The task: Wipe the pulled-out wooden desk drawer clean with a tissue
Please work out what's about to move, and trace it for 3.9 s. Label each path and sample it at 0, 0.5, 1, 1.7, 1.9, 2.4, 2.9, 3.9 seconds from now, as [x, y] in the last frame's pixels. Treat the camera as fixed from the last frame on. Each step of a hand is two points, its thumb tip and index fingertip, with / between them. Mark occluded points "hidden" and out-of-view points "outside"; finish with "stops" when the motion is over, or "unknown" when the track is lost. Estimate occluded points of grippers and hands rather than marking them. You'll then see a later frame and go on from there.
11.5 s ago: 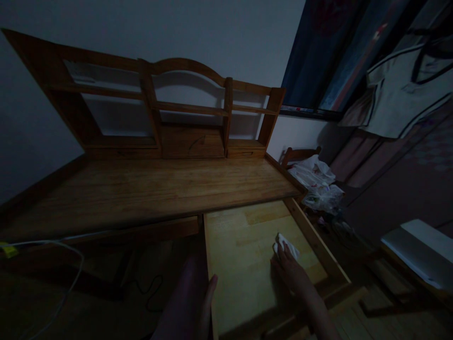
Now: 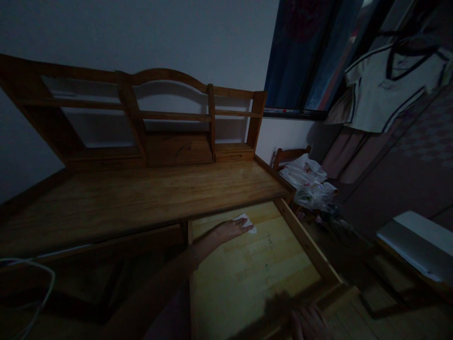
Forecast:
white tissue: [246, 224] [246, 224] [247, 240] [234, 258] [237, 252] [253, 264] [262, 215] [239, 213]
left hand: [238, 229]/[252, 227] [235, 226]/[248, 223] [236, 247]/[253, 252] [224, 271]/[239, 269] [226, 265]/[242, 261] [245, 276]/[262, 276] [260, 224]/[269, 220] [233, 224]/[246, 218]

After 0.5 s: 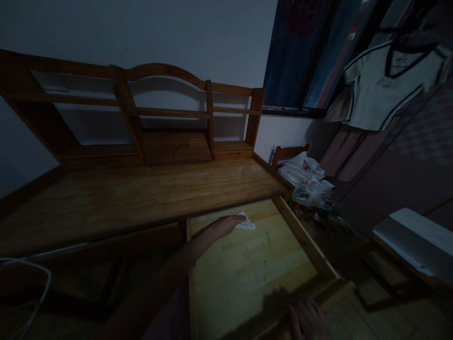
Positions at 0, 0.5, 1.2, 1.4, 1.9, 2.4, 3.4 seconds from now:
white tissue: [245, 222] [246, 237] [233, 256] [235, 250] [251, 261] [260, 213] [237, 211]
left hand: [233, 224]/[246, 221] [234, 244]/[251, 249] [222, 268]/[238, 266] [225, 262]/[240, 258] [243, 273]/[260, 272] [258, 222]/[268, 218] [231, 221]/[244, 215]

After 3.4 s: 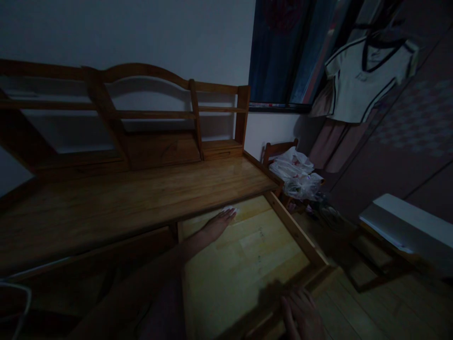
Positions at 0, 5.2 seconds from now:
white tissue: [229, 210] [214, 277]
left hand: [224, 221]/[236, 214] [215, 307]/[218, 304]

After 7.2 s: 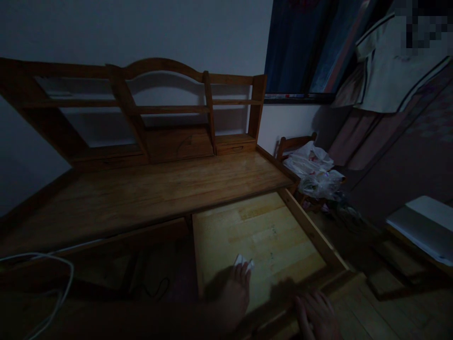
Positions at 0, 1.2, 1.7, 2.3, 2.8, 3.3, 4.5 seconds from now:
white tissue: [243, 263] [312, 250] [311, 260] [277, 276] [308, 268] [316, 259] [245, 305]
left hand: [236, 287]/[248, 272] [307, 268]/[321, 262] [308, 285]/[318, 283] [266, 295]/[282, 301] [306, 285]/[318, 283] [315, 278]/[328, 273] [227, 330]/[227, 327]

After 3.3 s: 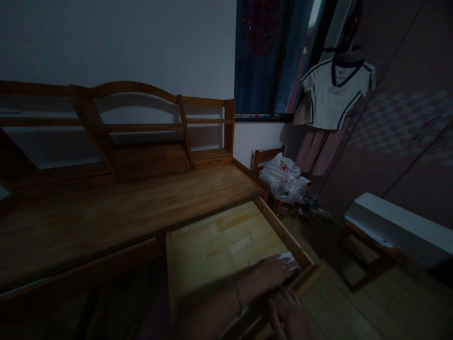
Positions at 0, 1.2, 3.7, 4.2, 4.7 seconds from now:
white tissue: [287, 260] [222, 320] hidden hidden hidden
left hand: [287, 277]/[298, 271] outside unknown

